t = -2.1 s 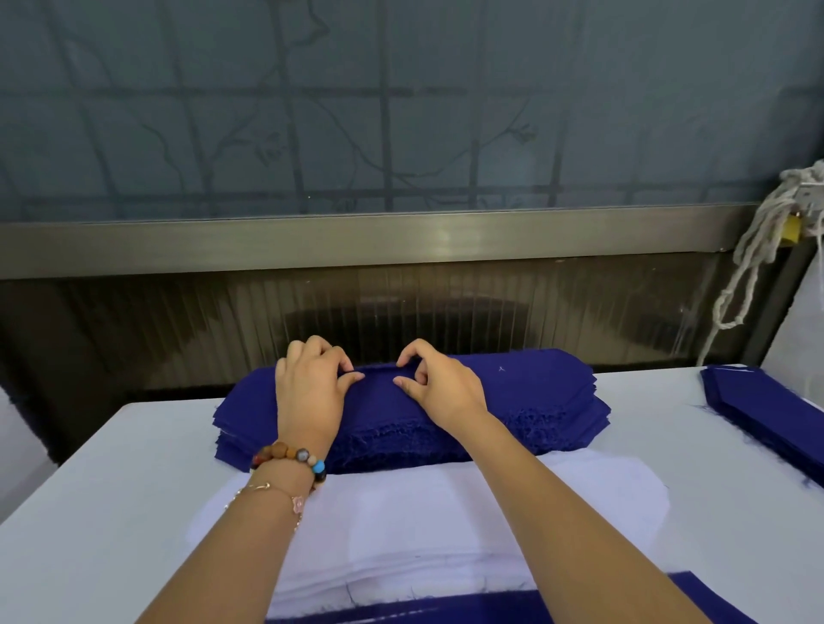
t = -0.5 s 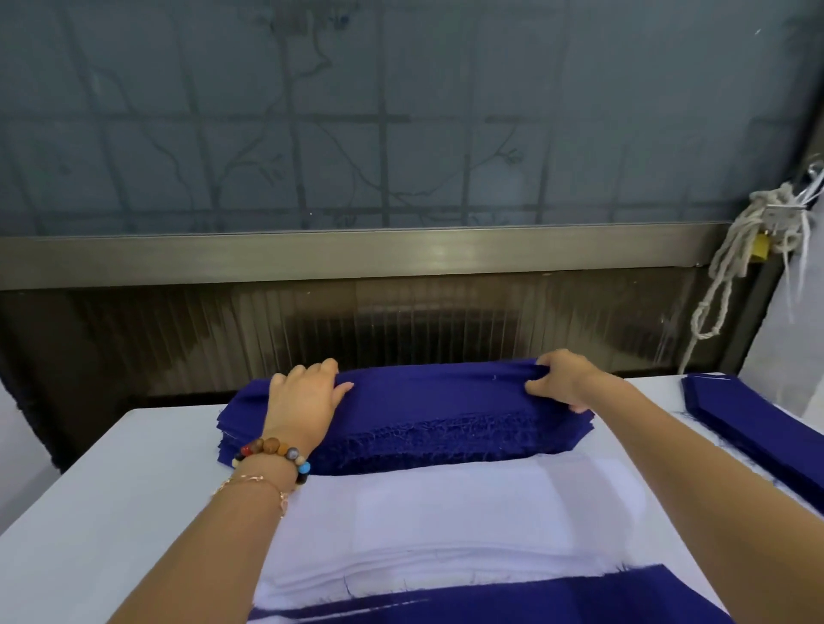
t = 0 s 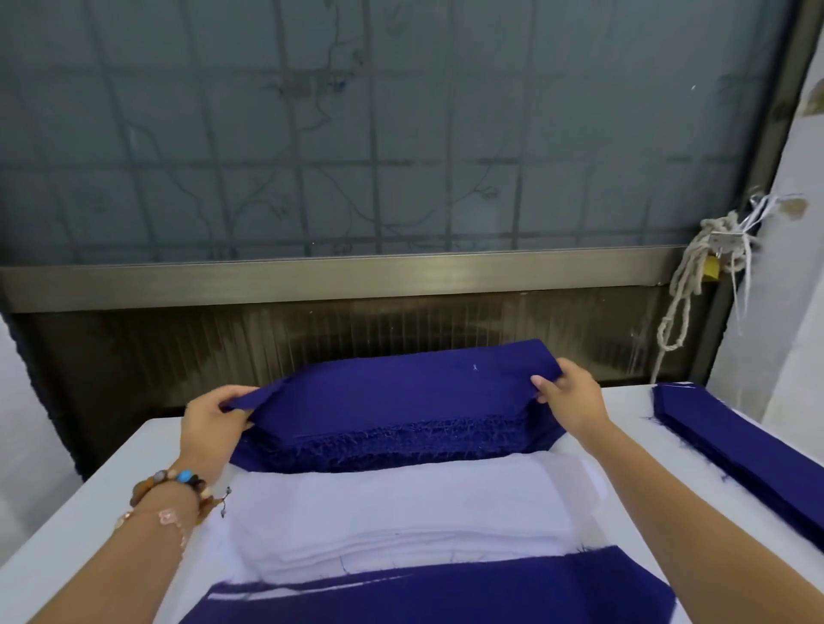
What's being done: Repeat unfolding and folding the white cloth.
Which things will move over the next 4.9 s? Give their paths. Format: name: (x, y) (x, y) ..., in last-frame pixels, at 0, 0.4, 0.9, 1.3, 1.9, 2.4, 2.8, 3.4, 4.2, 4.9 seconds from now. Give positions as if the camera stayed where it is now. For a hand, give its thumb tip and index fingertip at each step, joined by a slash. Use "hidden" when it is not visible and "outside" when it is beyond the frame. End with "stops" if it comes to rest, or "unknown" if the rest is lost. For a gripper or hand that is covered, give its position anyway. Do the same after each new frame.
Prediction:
blue cloth strip: (397, 390) (394, 441) outside outside outside outside outside outside outside outside
left hand: (248, 410)/(260, 394) (211, 446)/(214, 452) outside outside/(197, 604) outside outside outside/(195, 620) outside (379, 482)/(381, 461) (376, 500)/(380, 488)
right hand: (534, 376)/(537, 374) (579, 433)/(576, 440) (655, 607)/outside (626, 558)/(644, 593) (631, 564)/(643, 579) (632, 558)/(647, 575) (632, 566)/(644, 551) (586, 595)/(592, 603) (404, 484)/(400, 467) (405, 481)/(400, 454)

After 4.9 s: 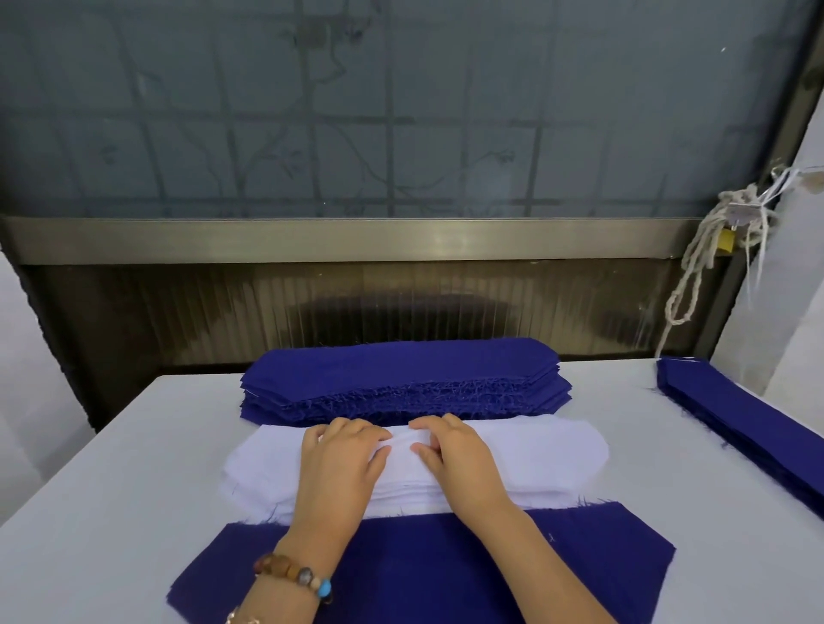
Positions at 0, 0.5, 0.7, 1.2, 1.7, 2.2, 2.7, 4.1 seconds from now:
white cloth strip: (412, 454) (411, 456) (407, 457) (404, 459) (406, 458) (410, 454) (419, 447) (424, 438)
left hand: (384, 454)/(389, 442) (386, 445)/(383, 445) (387, 443)/(389, 410) (391, 457)/(376, 444) (364, 446)/(341, 443) (323, 442)/(310, 434) (315, 446)/(306, 441) (274, 403)/(276, 403)
right hand: (413, 437)/(408, 412) (416, 440)/(414, 427) (416, 442)/(412, 429) (408, 447)/(415, 445) (414, 442)/(414, 430) (419, 440)/(429, 429) (518, 431)/(540, 419) (573, 402)/(579, 402)

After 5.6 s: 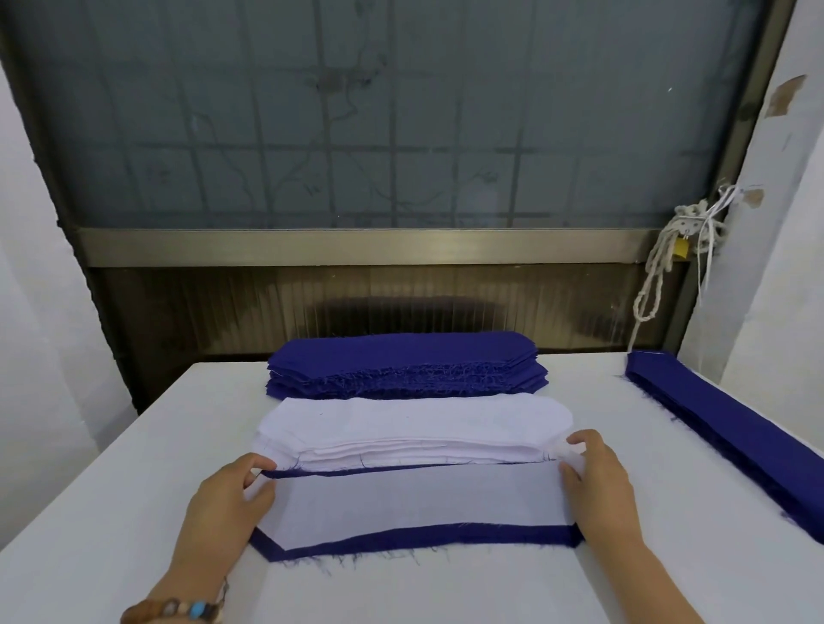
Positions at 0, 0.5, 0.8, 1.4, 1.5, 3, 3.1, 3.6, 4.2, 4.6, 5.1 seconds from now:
left hand: (267, 483)/(275, 476) (256, 484)/(265, 478) (260, 472)/(271, 459) (324, 501)/(315, 499) (328, 468)/(330, 472) (395, 411)/(396, 411) (399, 418)/(398, 417) (391, 421)/(385, 411) (384, 425)/(384, 401) (389, 412)/(379, 412) (333, 399)/(330, 409)
right hand: (573, 469)/(572, 446) (594, 468)/(567, 461) (573, 460)/(564, 452) (510, 457)/(529, 471) (502, 432)/(523, 456) (435, 406)/(428, 390) (436, 407)/(428, 393) (433, 407)/(435, 401) (437, 404)/(434, 401) (433, 408)/(421, 398) (472, 401)/(495, 397)

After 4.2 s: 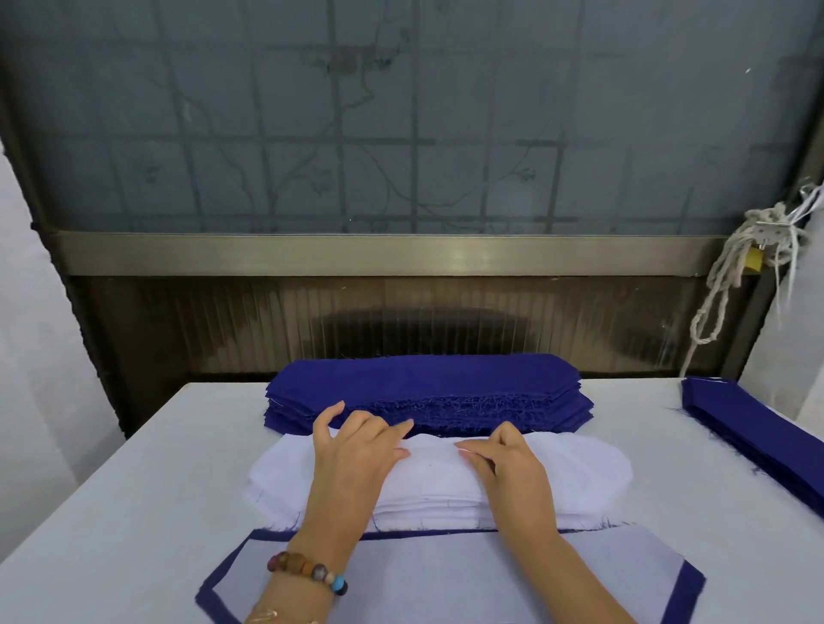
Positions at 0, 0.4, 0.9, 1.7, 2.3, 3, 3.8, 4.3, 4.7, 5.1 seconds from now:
white cloth strip: (438, 467) (437, 467) (439, 465) (444, 465) (439, 461) (445, 504) (442, 572) stops
left hand: (401, 472)/(402, 444) (407, 457)/(396, 455) (341, 437)/(336, 450) (295, 436)/(298, 428) (289, 421)/(279, 422) (260, 470)/(247, 473) (248, 547)/(243, 536) (242, 550)/(249, 542) (237, 557)/(246, 544) (227, 567)/(232, 532)
right hand: (466, 448)/(462, 443) (461, 454)/(447, 441) (508, 444)/(534, 437) (580, 441)/(606, 426) (583, 439)/(595, 425) (633, 473)/(633, 479) (632, 527)/(646, 539) (654, 537)/(647, 524) (661, 536)/(650, 526) (654, 531)/(645, 522)

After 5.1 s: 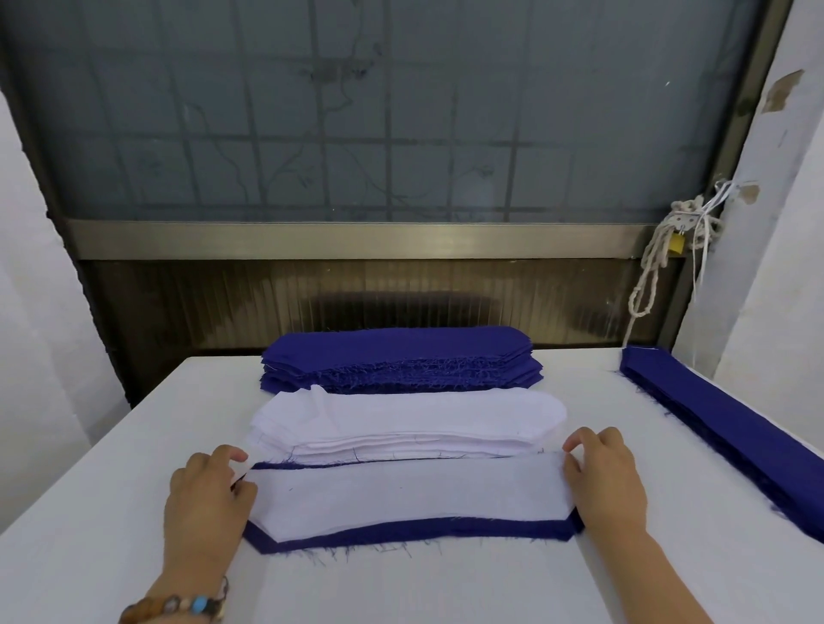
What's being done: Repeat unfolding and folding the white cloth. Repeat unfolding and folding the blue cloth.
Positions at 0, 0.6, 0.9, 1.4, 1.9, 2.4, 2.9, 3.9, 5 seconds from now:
left hand: (235, 488)/(238, 463) (307, 489)/(294, 500) (310, 489)/(298, 499) (341, 390)/(346, 372) (355, 335)/(354, 322) (360, 331)/(356, 326) (358, 332)/(350, 335) (360, 329)/(359, 333) (373, 331)/(367, 334)
right hand: (576, 455)/(570, 449) (515, 463)/(527, 479) (511, 466)/(525, 477) (453, 384)/(446, 373) (407, 337)/(400, 340) (393, 335)/(397, 325) (396, 337)/(395, 327) (399, 339)/(391, 319) (400, 334)/(405, 326)

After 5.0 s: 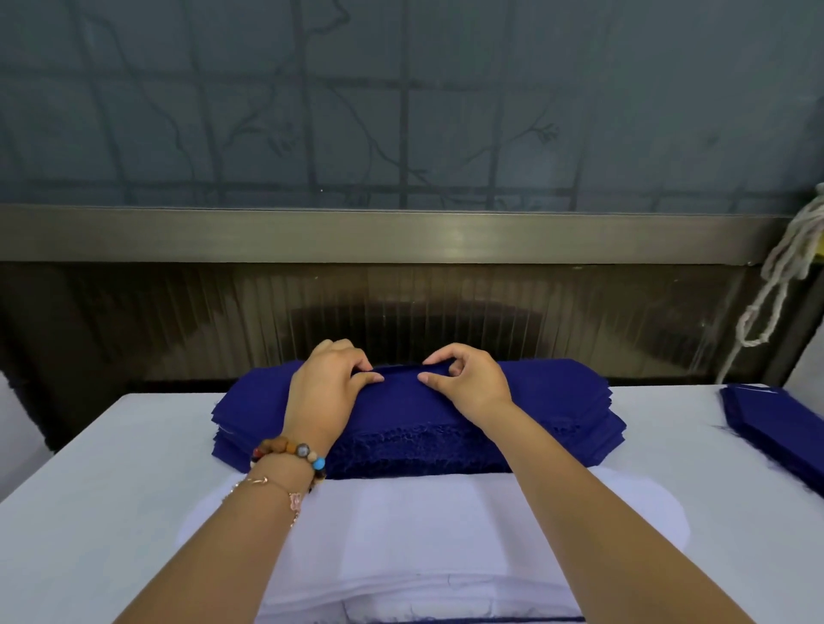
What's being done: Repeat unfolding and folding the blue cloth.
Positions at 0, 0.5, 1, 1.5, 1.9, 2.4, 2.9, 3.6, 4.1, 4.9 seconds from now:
blue cloth strip: (409, 396) (410, 393) (418, 388) (433, 389) (443, 518) outside outside outside outside outside
left hand: (379, 368)/(370, 372) (354, 372)/(341, 370) (266, 389)/(257, 402) (227, 364)/(229, 357) (181, 504)/(188, 504) outside outside outside outside outside
right hand: (418, 372)/(425, 361) (432, 374)/(437, 367) (567, 377)/(586, 372) (630, 373)/(627, 365) (698, 504)/(687, 503) outside (744, 619)/outside (732, 612)/outside (737, 618)/outside outside

